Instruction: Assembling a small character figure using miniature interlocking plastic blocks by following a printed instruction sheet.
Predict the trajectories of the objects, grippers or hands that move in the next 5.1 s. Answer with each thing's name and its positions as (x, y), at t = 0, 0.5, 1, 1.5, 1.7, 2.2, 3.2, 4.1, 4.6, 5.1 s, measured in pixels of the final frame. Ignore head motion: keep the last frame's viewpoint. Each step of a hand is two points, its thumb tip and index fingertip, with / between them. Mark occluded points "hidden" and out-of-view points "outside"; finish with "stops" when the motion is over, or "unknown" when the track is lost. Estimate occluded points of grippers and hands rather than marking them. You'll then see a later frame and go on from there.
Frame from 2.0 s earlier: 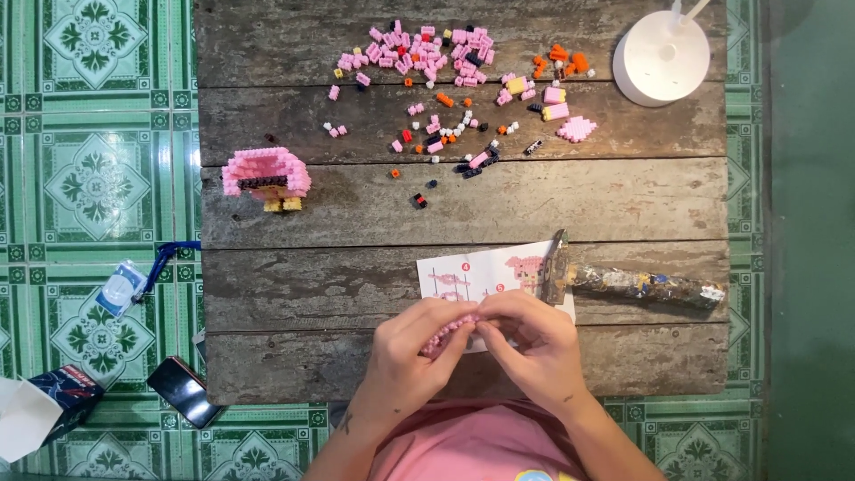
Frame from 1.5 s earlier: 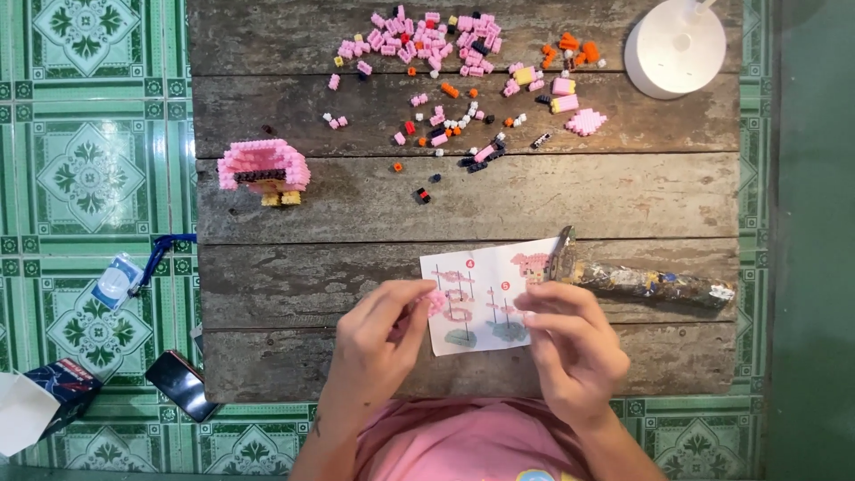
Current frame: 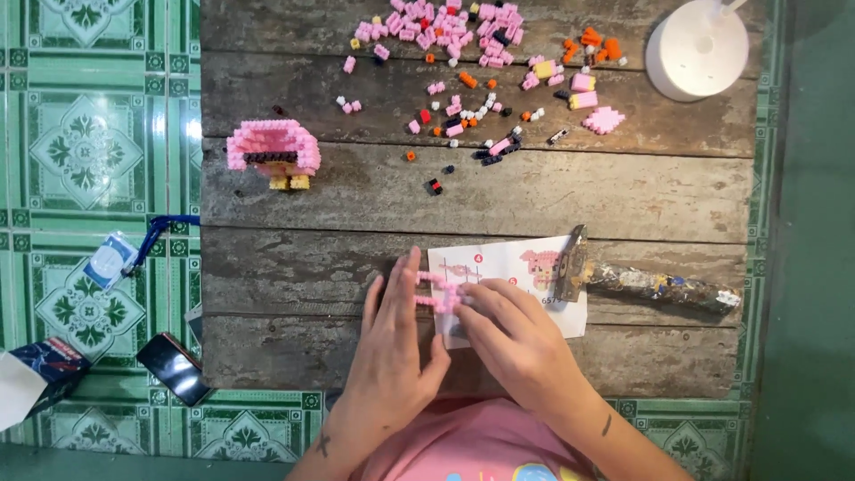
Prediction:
pink block ring: (440, 291) (439, 297) (444, 293) (477, 291) (473, 288) (471, 288) (508, 292) (483, 291) (482, 290) (485, 281)
partly built pink block figure: (274, 152) (274, 152) (274, 152) (274, 152) (274, 152) (273, 159) (477, 288) (482, 284) (482, 284) (484, 294)
left hand: (437, 333)/(409, 272) (445, 335)/(420, 273) (441, 336)/(418, 268) (437, 334)/(433, 269) (411, 309)/(408, 263) (272, 192)/(268, 161) (471, 311)/(463, 267) (451, 301)/(452, 269) (452, 310)/(460, 256) (462, 304)/(464, 260)
right hand: (468, 320)/(460, 308) (473, 309)/(473, 298) (472, 312)/(474, 309) (512, 318)/(509, 313) (500, 316)/(503, 311) (501, 311)/(503, 314) (538, 318)/(545, 316) (508, 313)/(515, 306) (506, 311)/(516, 306) (525, 310)/(523, 291)

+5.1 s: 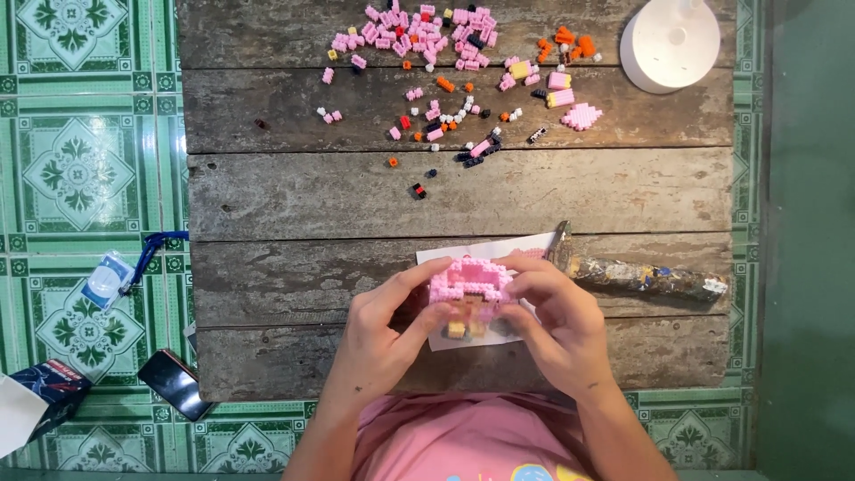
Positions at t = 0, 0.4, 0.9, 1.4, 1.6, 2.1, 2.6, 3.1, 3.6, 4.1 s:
pink block ring: (469, 282) (467, 284) (470, 272) (480, 278) (505, 286) (516, 279) (522, 275) stops
partly built pink block figure: (468, 295) (465, 294) (463, 276) (455, 269) (456, 267) (458, 266) (458, 266) (456, 261) (446, 254) (446, 254)
left hand: (447, 306)/(448, 262) (442, 304)/(445, 263) (431, 300)/(432, 237) (422, 284)/(448, 244) (426, 281)/(449, 244) (422, 279)/(447, 242) (423, 279)/(447, 240) (423, 276)/(440, 237) (411, 270)/(423, 232) (414, 270)/(424, 232)
right hand: (509, 309)/(508, 290) (501, 315)/(503, 296) (497, 297)/(508, 287) (506, 300)/(515, 293) (533, 307)/(540, 303) (543, 303)/(552, 297) (546, 301)/(558, 296) (549, 300)/(562, 296) (541, 301)/(558, 297) (541, 301)/(556, 299)

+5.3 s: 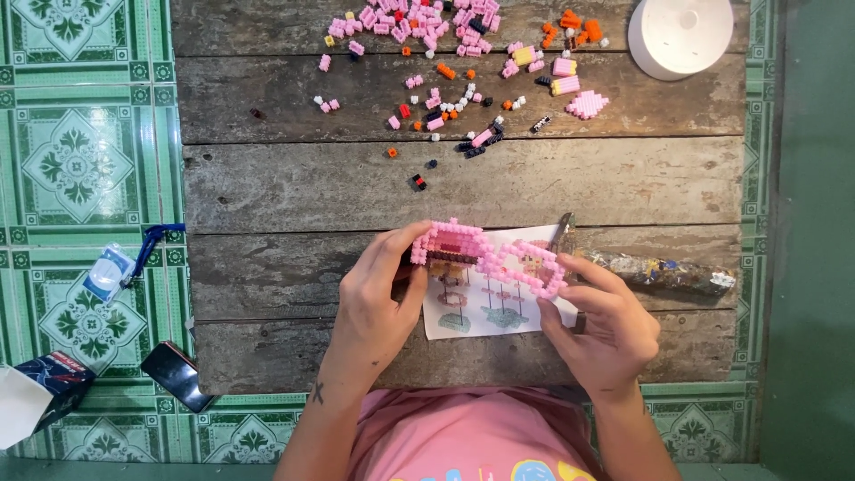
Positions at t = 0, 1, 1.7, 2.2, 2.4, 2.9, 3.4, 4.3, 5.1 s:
pink block ring: (526, 269) (526, 272) (525, 272) (523, 276) (522, 284) (486, 329) (469, 363) (467, 348) (499, 341)
left hand: (415, 264)/(427, 226) (416, 264)/(428, 226) (416, 264)/(428, 226) (426, 267)/(431, 225) (436, 280)/(430, 247) (487, 351)/(472, 308) (475, 373)/(468, 353) (473, 355)/(457, 336) (475, 359)/(473, 323)
right hand: (541, 293)/(566, 294) (543, 299)/(568, 295) (545, 300)/(561, 297) (543, 301)/(559, 298) (543, 310)/(560, 307) (517, 358)/(528, 346) (491, 369)/(496, 359) (486, 364)/(495, 347) (488, 354)/(499, 335)

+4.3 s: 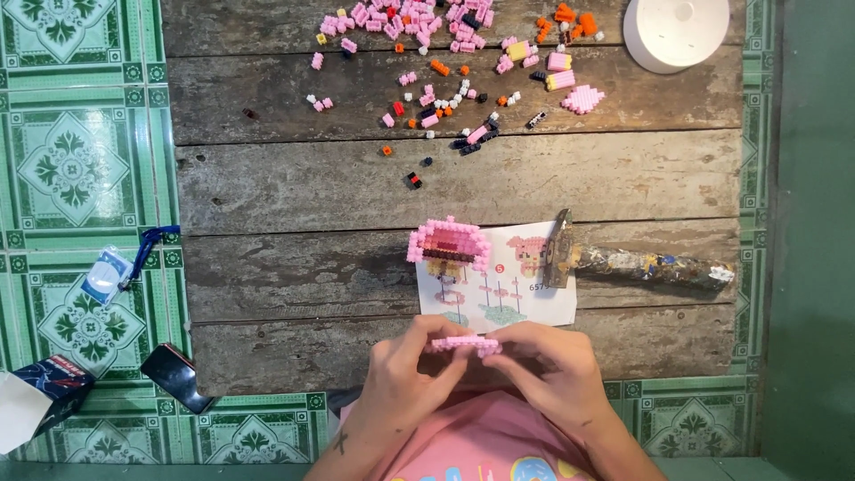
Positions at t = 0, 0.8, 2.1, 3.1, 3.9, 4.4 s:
pink block ring: (465, 345) (497, 337) (476, 312) (492, 310) (493, 311) (477, 308)
left hand: (471, 351)/(454, 332) (472, 356)/(471, 320) (460, 331)/(456, 303) (470, 336)/(456, 313) (476, 336)/(463, 319) (460, 323)/(450, 309)
right hand: (485, 361)/(493, 343) (486, 351)/(497, 331) (479, 337)/(484, 330) (487, 331)/(489, 324) (484, 326)/(486, 316) (501, 317)/(495, 303)

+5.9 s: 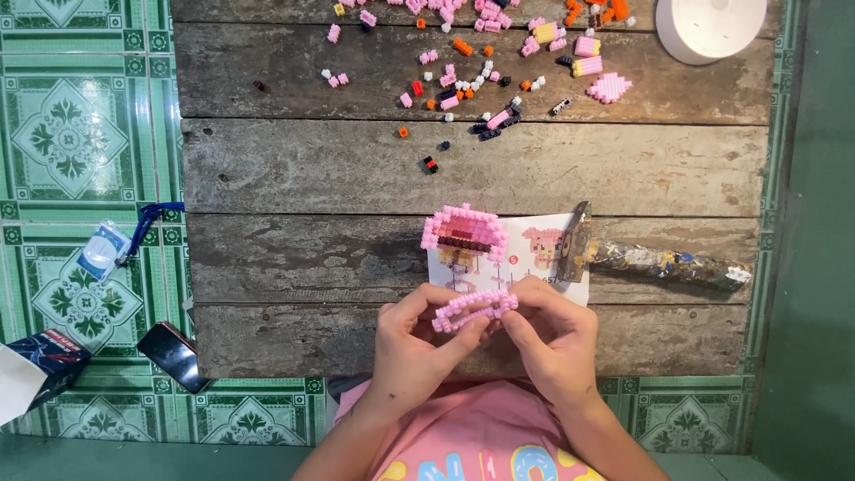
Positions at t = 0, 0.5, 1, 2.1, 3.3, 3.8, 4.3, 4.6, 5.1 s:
pink block ring: (474, 311) (480, 317) (568, 275) (522, 269) (552, 271) (487, 236) (472, 236) stops
left hand: (486, 320)/(469, 310) (490, 335)/(470, 315) (426, 319)/(429, 321) (512, 322)/(531, 293) (421, 264)/(423, 233) (434, 268)/(427, 233) (438, 266)/(431, 235) (432, 260)/(431, 239) (436, 238)/(435, 201)
right hand: (504, 312)/(500, 307) (509, 321)/(505, 312) (592, 299)/(592, 297) (544, 313)/(542, 304) (579, 297)/(581, 305) (525, 255)/(521, 266) (504, 258)/(504, 263) stops

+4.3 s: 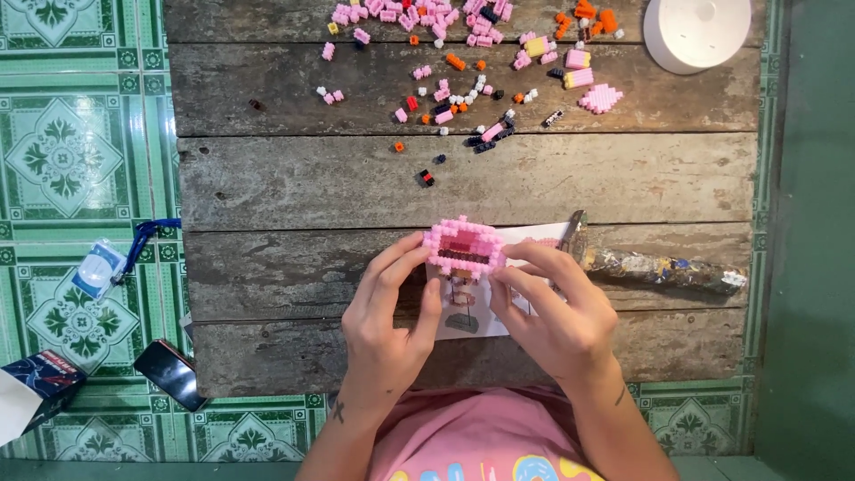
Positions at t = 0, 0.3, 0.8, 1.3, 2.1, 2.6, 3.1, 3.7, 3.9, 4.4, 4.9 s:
pink block ring: (466, 250) (464, 251) (463, 248) (463, 247) (471, 260) (475, 266) (468, 284) (464, 293) (459, 293) (473, 288) (457, 287)
partly built pink block figure: (462, 250) (461, 249) (462, 249) (461, 248) (468, 244) (465, 243) (463, 254) (462, 260) (457, 260) (467, 258) (454, 295)
left hand: (434, 281)/(426, 250) (428, 275)/(426, 255) (431, 253)/(429, 217) (430, 255)/(434, 217) (443, 276)/(433, 224) (449, 280)/(442, 237) (468, 301)/(457, 263) (483, 307)/(469, 269) (480, 306)/(468, 276) (466, 299)/(458, 273) (427, 284)/(428, 282)
right hand: (499, 271)/(499, 276) (495, 274)/(498, 271) (496, 271)/(499, 274) (496, 271)/(499, 263) (506, 279)/(509, 233) (498, 285)/(509, 233) (491, 291)/(497, 263) (489, 295)/(488, 282) (487, 296)/(485, 285) (503, 290)/(507, 271) (463, 335)/(485, 285)

